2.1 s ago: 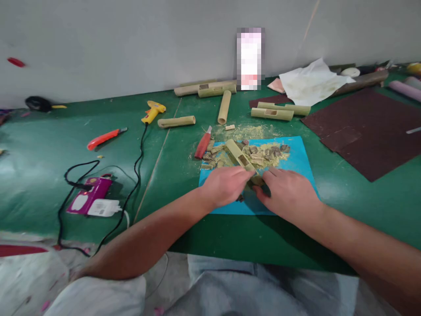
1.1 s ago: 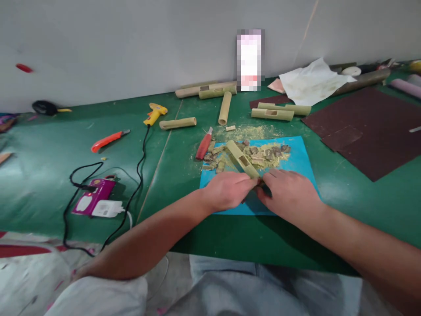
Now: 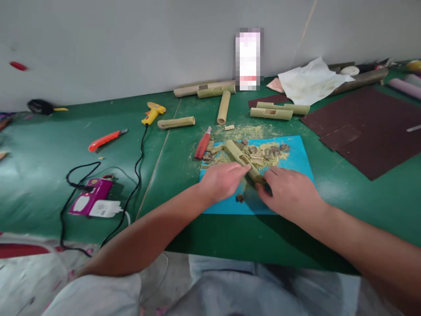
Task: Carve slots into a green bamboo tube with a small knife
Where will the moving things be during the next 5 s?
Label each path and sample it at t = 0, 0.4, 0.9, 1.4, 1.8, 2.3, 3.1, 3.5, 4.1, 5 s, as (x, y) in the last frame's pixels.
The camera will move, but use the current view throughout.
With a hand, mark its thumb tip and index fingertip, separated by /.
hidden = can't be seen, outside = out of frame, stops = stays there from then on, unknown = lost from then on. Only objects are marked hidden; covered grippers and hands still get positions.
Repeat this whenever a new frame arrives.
left hand: (245, 179)/(252, 173) (248, 180)/(254, 176) (247, 179)/(255, 173) (249, 177)/(255, 172) (241, 167)/(247, 163) (241, 166)/(245, 163) (243, 171)/(245, 172) (245, 172)/(246, 174) (246, 171)/(247, 171) (247, 177)/(249, 176)
right hand: (262, 183)/(268, 187) (263, 182)/(268, 186) (262, 184)/(268, 186) (257, 185)/(266, 180) (257, 179)/(263, 179) stops

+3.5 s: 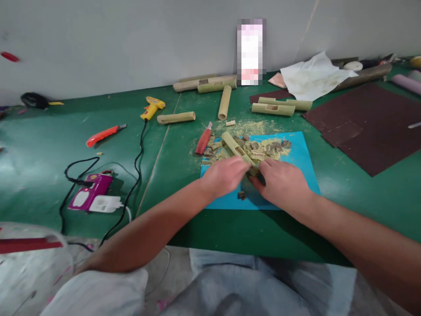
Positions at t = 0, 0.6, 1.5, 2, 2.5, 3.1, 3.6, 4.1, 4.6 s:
left hand: (247, 167)/(247, 169) (248, 166)/(248, 166) (248, 171)/(250, 171) (246, 169)/(248, 168) (250, 173)/(249, 174) (250, 175)/(248, 177) (245, 169)/(252, 163) (251, 176)/(258, 173) (243, 167)/(250, 162)

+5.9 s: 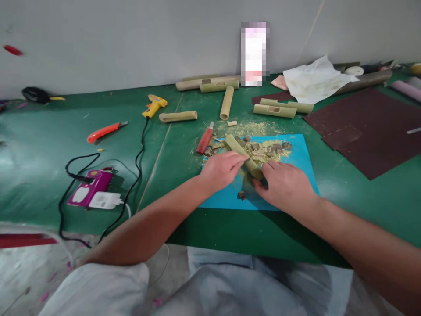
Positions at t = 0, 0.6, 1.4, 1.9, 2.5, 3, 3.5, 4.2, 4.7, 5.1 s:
left hand: (242, 162)/(249, 159) (236, 156)/(241, 152) (243, 168)/(249, 162) (234, 151)/(238, 146) (242, 163)/(247, 159) (247, 172)/(254, 168) (248, 174)/(255, 170) (252, 182)/(258, 180) (248, 172)/(253, 167) (242, 164)/(246, 158)

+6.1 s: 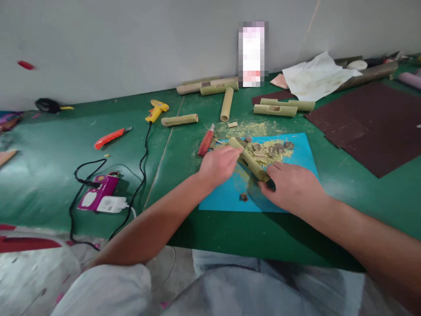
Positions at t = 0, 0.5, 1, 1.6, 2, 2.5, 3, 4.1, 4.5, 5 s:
small dark folded sandpaper piece: hidden hidden hidden hidden (249, 162) (255, 165) hidden hidden (263, 177) (258, 171)
left hand: (239, 159)/(246, 154) (248, 173)/(256, 167) (247, 171)/(253, 166) (247, 170)/(252, 165) (246, 168)/(250, 162) (251, 172)/(256, 165) (255, 181)/(255, 179) (252, 174)/(256, 171) (255, 183)/(262, 178) (250, 177)/(257, 170)

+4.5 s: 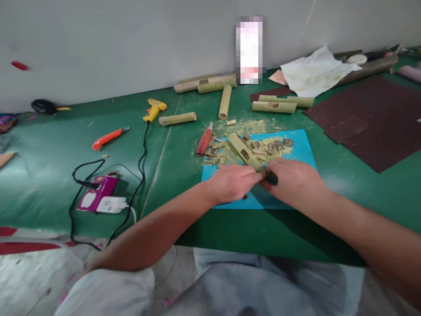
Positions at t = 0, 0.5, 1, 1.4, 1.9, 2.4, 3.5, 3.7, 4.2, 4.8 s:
green bamboo tube with slot: (252, 159) (253, 159) (252, 150) (269, 143) (290, 151) (305, 163) (283, 162) (283, 164) (281, 167) (278, 169)
small dark folded sandpaper piece: (264, 174) (259, 169) (252, 159) (245, 156) (246, 156) (247, 158) (240, 158) (239, 158) (237, 169) (243, 161)
left hand: (256, 180)/(263, 175) (250, 175)/(258, 168) (244, 165)/(252, 160) (238, 162)/(247, 158) (238, 162)/(249, 158) (240, 163)/(249, 159) (239, 159)/(242, 153) (244, 160)/(246, 157) (249, 167)/(252, 168) (243, 161)/(248, 161)
right hand: (267, 178)/(272, 178) (266, 176)/(273, 178) (275, 160)/(273, 153) (297, 149)/(293, 142) (315, 156)/(321, 146) (306, 166)/(312, 152) (265, 166)/(262, 163) (267, 168)/(262, 167) (265, 173)/(261, 168) (261, 176)/(259, 170)

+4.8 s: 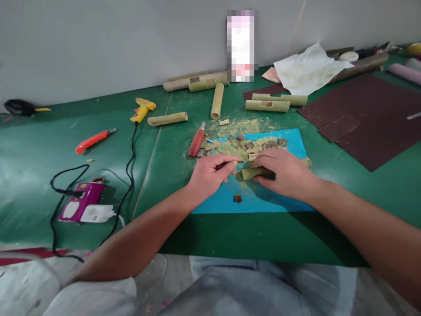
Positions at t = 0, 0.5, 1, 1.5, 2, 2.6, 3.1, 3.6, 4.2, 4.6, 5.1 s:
small dark folded sandpaper piece: (236, 163) (231, 179) hidden hidden hidden (236, 170) hidden hidden hidden hidden (234, 176)
left hand: (236, 163)/(241, 163) (239, 176)/(246, 176) (242, 175)/(247, 176) (242, 174)/(245, 178) (243, 172)/(243, 179) (243, 169)/(247, 170) (242, 171)/(243, 172) (241, 172)/(239, 176) (238, 173)/(245, 174) (244, 173)/(247, 176) (241, 175)/(247, 173)

